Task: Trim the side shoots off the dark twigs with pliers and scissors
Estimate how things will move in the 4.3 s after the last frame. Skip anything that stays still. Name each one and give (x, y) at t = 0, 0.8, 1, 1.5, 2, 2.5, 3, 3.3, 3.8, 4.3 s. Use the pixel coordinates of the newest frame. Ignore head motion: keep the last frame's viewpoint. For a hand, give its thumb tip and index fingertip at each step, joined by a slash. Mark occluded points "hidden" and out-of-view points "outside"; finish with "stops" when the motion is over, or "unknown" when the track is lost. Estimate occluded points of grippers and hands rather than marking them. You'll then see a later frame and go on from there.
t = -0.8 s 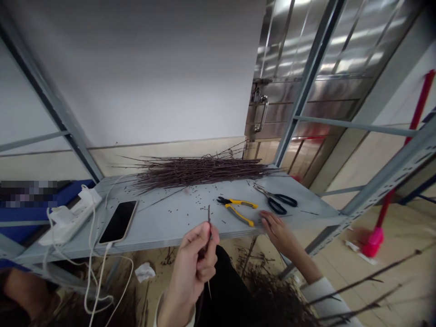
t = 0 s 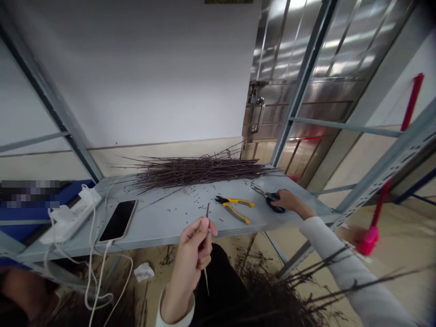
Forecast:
dark-handled scissors: (269, 197) (217, 207) (213, 208) (214, 207) (219, 205) (234, 208) (223, 213) (223, 214) (227, 210) (236, 211)
right hand: (273, 202)/(276, 199) (220, 221)/(230, 204) (219, 222)/(229, 205) (218, 219)/(231, 205) (226, 210)/(240, 207) (230, 214)/(245, 207) (224, 221)/(234, 207) (224, 219)/(235, 208) (237, 208)/(242, 210) (231, 215)/(246, 209)

